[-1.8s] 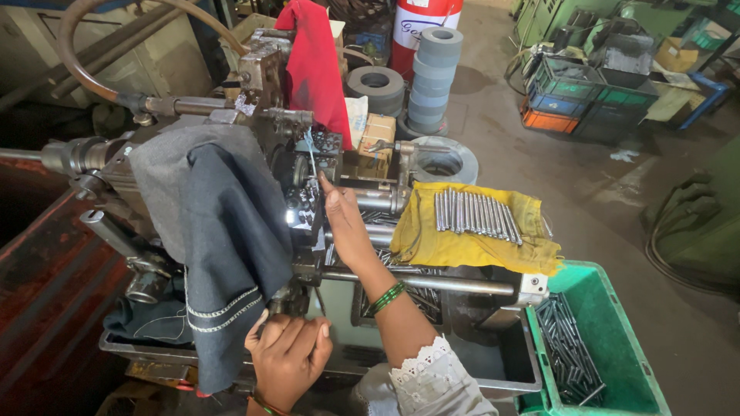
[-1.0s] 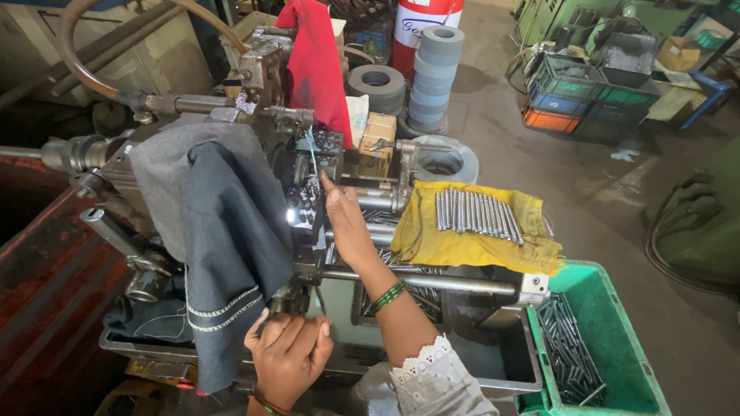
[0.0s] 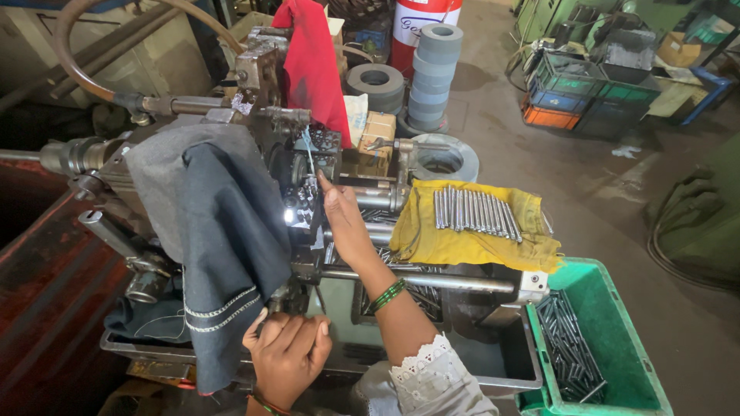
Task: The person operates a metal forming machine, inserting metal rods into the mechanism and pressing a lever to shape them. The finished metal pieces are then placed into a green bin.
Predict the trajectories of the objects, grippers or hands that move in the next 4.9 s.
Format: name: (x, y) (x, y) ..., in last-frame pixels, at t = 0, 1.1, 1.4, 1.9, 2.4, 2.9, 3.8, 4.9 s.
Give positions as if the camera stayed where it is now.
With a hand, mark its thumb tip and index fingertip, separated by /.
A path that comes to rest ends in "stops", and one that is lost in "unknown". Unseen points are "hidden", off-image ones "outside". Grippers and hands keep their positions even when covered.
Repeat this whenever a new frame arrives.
right hand: (331, 192)/(320, 173) (333, 193)/(322, 176) (335, 191)/(323, 174) (427, 190)/(438, 180) (435, 195)/(449, 187) (437, 194)/(446, 181) (348, 183)/(355, 181) (364, 172)/(362, 174)

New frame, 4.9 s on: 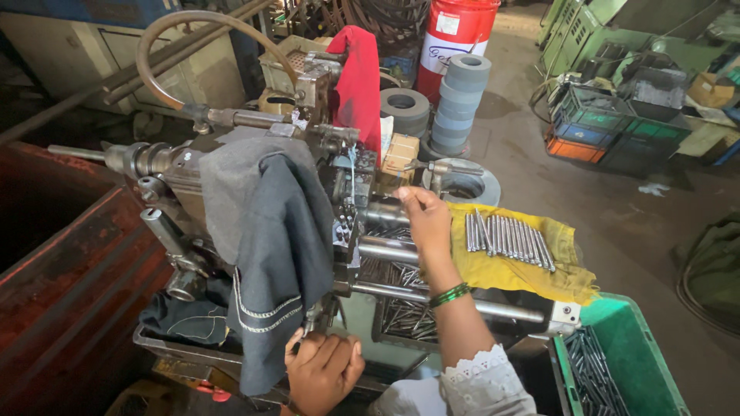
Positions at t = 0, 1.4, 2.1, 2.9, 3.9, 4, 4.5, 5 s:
right hand: (403, 191)/(399, 193) (373, 205)/(358, 193) (370, 210)/(357, 195) stops

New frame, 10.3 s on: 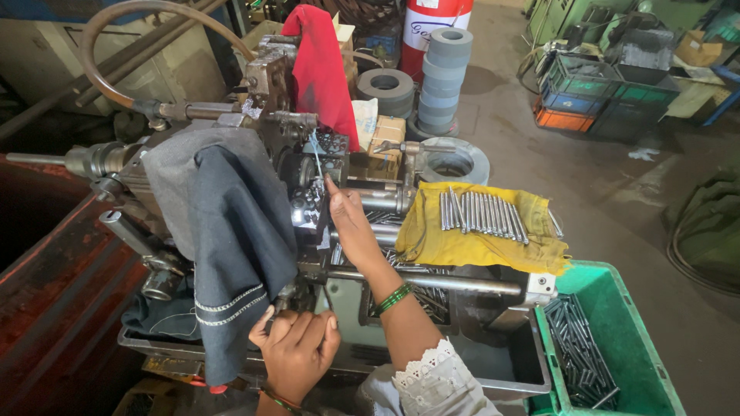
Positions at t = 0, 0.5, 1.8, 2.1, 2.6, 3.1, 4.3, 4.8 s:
machine hand lever: (281, 303) (281, 303) (279, 311) (280, 314) (281, 316) stops
short steel rod: hidden hidden hidden hidden (445, 213) (360, 184) (372, 199) (332, 183)
left hand: (331, 316)/(327, 321) (331, 316)/(328, 320) (330, 324)/(326, 327) (331, 328)/(326, 328) stops
right hand: (335, 197)/(328, 179) (335, 198)/(328, 179) (333, 198)/(327, 179) (357, 198)/(361, 182) (444, 195)/(457, 190) (370, 186)/(375, 180) (371, 175)/(364, 183) (348, 184)/(340, 179)

